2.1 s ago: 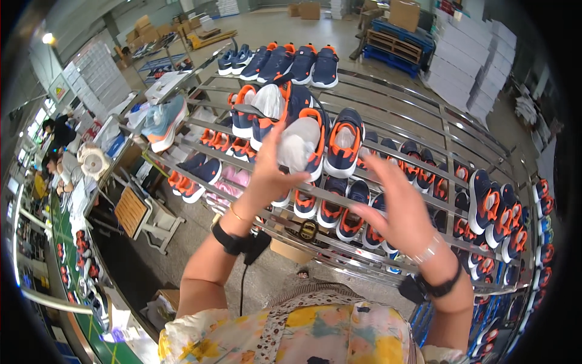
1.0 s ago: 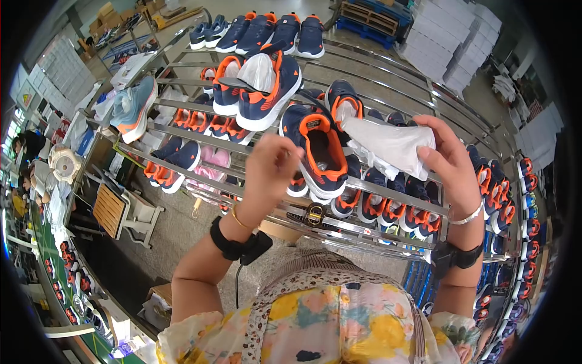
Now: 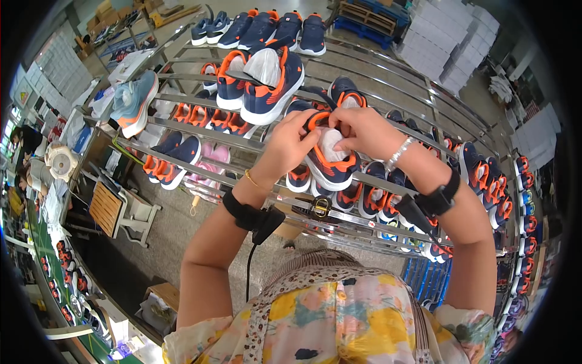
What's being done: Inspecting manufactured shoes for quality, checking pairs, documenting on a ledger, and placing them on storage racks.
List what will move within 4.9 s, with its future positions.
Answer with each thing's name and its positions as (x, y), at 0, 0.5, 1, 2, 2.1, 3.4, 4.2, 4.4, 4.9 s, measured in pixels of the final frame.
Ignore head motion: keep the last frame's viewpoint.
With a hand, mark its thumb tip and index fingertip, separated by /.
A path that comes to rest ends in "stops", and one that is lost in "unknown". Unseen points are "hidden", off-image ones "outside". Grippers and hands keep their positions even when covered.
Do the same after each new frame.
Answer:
white paper shoe stuffing: (331, 146) (321, 144) (318, 149) (321, 143) (320, 143) hidden hidden hidden hidden
navy and orange sneaker: (326, 153) (323, 153) (317, 151) (316, 151) (316, 151) (321, 127) (251, 262) (239, 296) (219, 356)
navy and orange sneaker: (347, 95) (347, 95) (347, 95) (347, 95) (347, 95) (403, 136) (306, 247) (280, 285) (231, 346)
left hand: (319, 134)/(316, 111) (317, 142)/(308, 109) (305, 149)/(297, 125) (292, 129)/(291, 107) (294, 129)/(295, 110) (308, 174)/(318, 148) (237, 301)/(235, 256) (224, 332)/(238, 284) outside/(215, 350)
right hand: (340, 152)/(339, 129) (330, 140)/(318, 113) (328, 144)/(313, 130) (319, 119)/(310, 111) (319, 120)/(309, 112) (395, 149)/(381, 139) (327, 214)/(287, 221) (295, 242)/(253, 269) (236, 315)/(220, 329)

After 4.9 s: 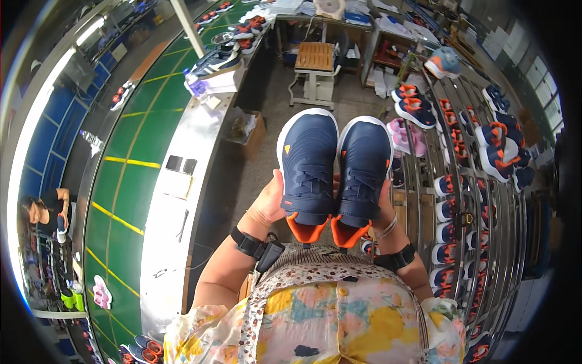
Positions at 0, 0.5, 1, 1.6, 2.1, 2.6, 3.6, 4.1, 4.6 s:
white paper shoe stuffing: hidden hidden hidden hidden hidden hidden (109, 214) (109, 215) (110, 239)
navy and orange sneaker: (308, 173) (235, 167) (199, 165) (194, 157) (189, 163) (167, 190) (131, 223) (132, 224) (121, 235)
navy and orange sneaker: (362, 178) (278, 159) (237, 144) (225, 128) (213, 127) (185, 150) (141, 196) (141, 195) (126, 205)
left hand: (273, 167)/(315, 168) (195, 166)/(228, 159) (164, 163)/(177, 151) (162, 152)/(169, 146) (158, 162)/(165, 155) (138, 193)/(145, 184) (112, 228)/(114, 215) (110, 231)/(114, 217) (104, 231)/(105, 222)
right hand: (391, 178)/(345, 171) (295, 152)/(274, 156) (234, 134)/(235, 131) (218, 111)/(217, 115) (206, 107)/(202, 117) (173, 127)/(172, 141) (129, 181)/(122, 196) (124, 182)/(119, 196) (112, 192)/(112, 183)

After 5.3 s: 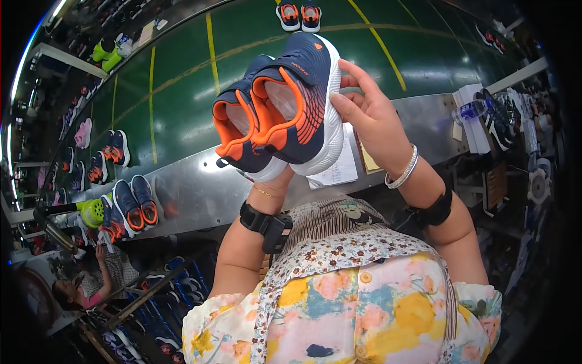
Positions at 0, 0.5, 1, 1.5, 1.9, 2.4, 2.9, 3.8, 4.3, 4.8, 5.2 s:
white paper shoe stuffing: (236, 116) (304, 100) (321, 99) (332, 100) hidden hidden hidden hidden hidden hidden hidden
navy and orange sneaker: (244, 123) (280, 112) (351, 68) (323, 115) (373, 40) (384, 33) (384, 33) (380, 30) (397, 26) (399, 40) (399, 40)
navy and orange sneaker: (302, 102) (315, 89) (335, 116) (348, 103) (392, 39) (416, 39) stops
black thread snips: (249, 176) (249, 176) (249, 176) (249, 176) (249, 176) (248, 175) (257, 158) (257, 151) (260, 148) (256, 150) (256, 144)
left hand: (284, 123)/(273, 97) (254, 105)/(284, 90) (237, 135)/(244, 133) (230, 174)/(231, 174) (223, 202)/(216, 201) (257, 185)/(239, 174) (259, 174)/(255, 162) (261, 184)/(259, 172) (265, 181)/(263, 169) (262, 172)/(262, 164) (269, 150)/(269, 141)
right hand: (334, 98)/(337, 67) (316, 158)/(305, 116) (408, 94)/(364, 78) (347, 130)/(345, 112) (393, 63)/(394, 44) (362, 207)/(358, 195) (358, 218)/(357, 208) (395, 47)/(396, 47) (386, 54)/(386, 42) (344, 141)/(340, 119) (289, 189)/(287, 169)

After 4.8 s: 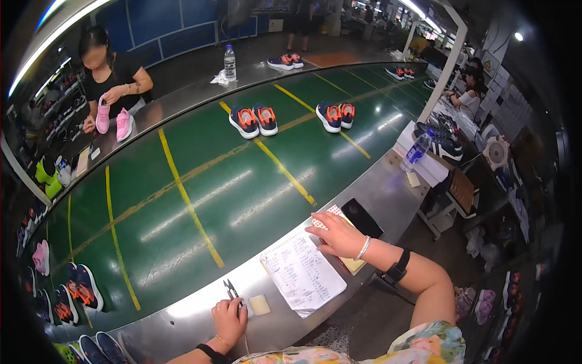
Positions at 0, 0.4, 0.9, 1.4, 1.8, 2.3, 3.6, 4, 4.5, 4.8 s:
navy and orange sneaker: (75, 284) (75, 284) (75, 284) (75, 284) (75, 284) (83, 273) (181, 336) (177, 334) (174, 340) (172, 342)
navy and orange sneaker: (89, 287) (89, 287) (89, 287) (89, 287) (89, 287) (98, 274) (209, 327) (212, 324) (214, 329) (211, 331)
black thread snips: (232, 291) (232, 270) (241, 273) (243, 273) (249, 280) (304, 257) (279, 258) stops
left hand: (245, 309)/(241, 301) (245, 286)/(241, 276) (204, 334)/(200, 318) (196, 330)/(195, 318) (146, 288)/(141, 278) (111, 293)/(97, 276) (171, 350)/(162, 336) (179, 349)/(173, 335) (174, 355)/(175, 340) (172, 357)/(174, 342)
right hand: (321, 248)/(308, 229) (286, 319)/(275, 302) (244, 309)/(244, 295) (249, 296)/(248, 290) (258, 301)/(259, 292) (305, 282)/(305, 270) (225, 331)/(229, 310) (225, 335)/(219, 317) (228, 341)/(215, 328) (223, 343)/(210, 329)

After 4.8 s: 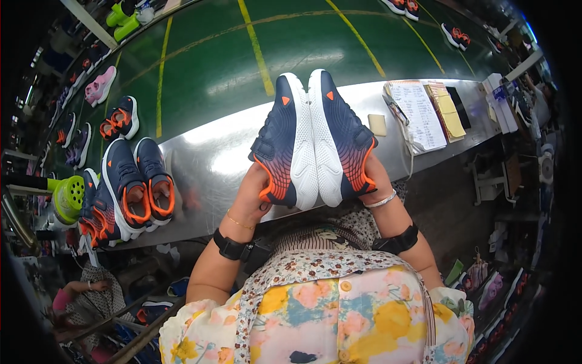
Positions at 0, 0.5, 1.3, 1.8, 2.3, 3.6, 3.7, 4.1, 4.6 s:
navy and orange sneaker: (287, 142) (287, 145) (275, 130) (272, 127) (265, 129) (255, 161) (254, 161) (252, 161) (245, 147)
navy and orange sneaker: (341, 138) (344, 139) (335, 128) (331, 126) (329, 127) (311, 154) (311, 154) (304, 154) (313, 139)
left hand: (274, 166)/(285, 146) (275, 169)/(287, 149) (271, 174)/(254, 129) (273, 174)/(255, 131) (260, 175)/(253, 139) (230, 151)/(234, 141) (231, 151)/(238, 142) (235, 157)/(240, 145) (227, 144)/(250, 136)
right hand: (352, 153)/(341, 135) (352, 155)/(341, 137) (338, 174)/(351, 129) (334, 174)/(345, 134) (332, 175)/(336, 141) (336, 140)/(332, 134) (331, 141)/(327, 134) (317, 152)/(315, 135) (330, 135)/(305, 132)

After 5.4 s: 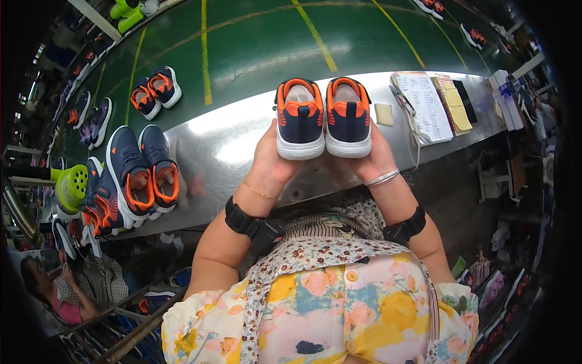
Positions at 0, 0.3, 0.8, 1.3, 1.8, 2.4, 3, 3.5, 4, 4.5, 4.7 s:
navy and orange sneaker: (299, 118) (299, 119) (299, 121) (284, 154) (284, 154) (284, 154) (284, 154) (284, 154) (298, 138) (296, 135) (298, 133)
navy and orange sneaker: (348, 116) (348, 117) (346, 118) (325, 100) (101, 193) (74, 261) (69, 259) (140, 144) (368, 122) (338, 136) (339, 127)
right hand: (367, 114)/(341, 106) (363, 114)/(343, 107) (364, 115)/(342, 107) (359, 94)/(328, 90) (316, 98)/(294, 75) (310, 96)/(299, 82) (315, 102)/(303, 87) (336, 156)/(321, 100) (368, 174)/(380, 161) (353, 183)/(340, 153) (321, 180)/(318, 151)

